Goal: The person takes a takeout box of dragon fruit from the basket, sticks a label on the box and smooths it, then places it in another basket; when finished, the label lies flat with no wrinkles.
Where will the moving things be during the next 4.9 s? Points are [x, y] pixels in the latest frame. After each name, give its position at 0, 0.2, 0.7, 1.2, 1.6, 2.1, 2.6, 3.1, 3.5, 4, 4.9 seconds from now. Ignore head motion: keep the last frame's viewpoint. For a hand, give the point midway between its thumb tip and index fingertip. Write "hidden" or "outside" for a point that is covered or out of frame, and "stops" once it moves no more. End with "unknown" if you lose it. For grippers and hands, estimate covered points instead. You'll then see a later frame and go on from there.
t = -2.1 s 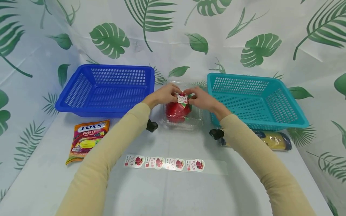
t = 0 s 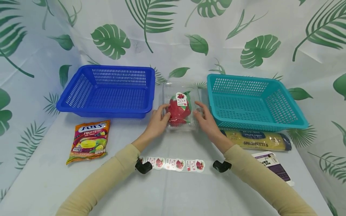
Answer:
clear takeout box of dragon fruit: [182, 107] [181, 108] [182, 106] [183, 100] [194, 90] [215, 76] [205, 70] [213, 70] [233, 77] [250, 87] [250, 98]
left hand: [175, 109] [175, 109] [177, 107] [177, 104] [185, 96] [198, 115] [218, 107] [223, 106] stops
right hand: [200, 106] [199, 107] [201, 105] [203, 101] [217, 91] [240, 79] [232, 72] [240, 73] [260, 78] [277, 87] [276, 92]

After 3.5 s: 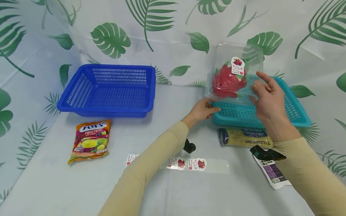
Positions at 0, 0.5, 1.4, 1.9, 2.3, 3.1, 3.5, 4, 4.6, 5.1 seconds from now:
clear takeout box of dragon fruit: [234, 75] [252, 85] [252, 96] [249, 97] [247, 98] [247, 101] stops
right hand: [262, 76] [280, 85] [278, 90] [274, 91] [272, 92] [268, 100] [269, 102] stops

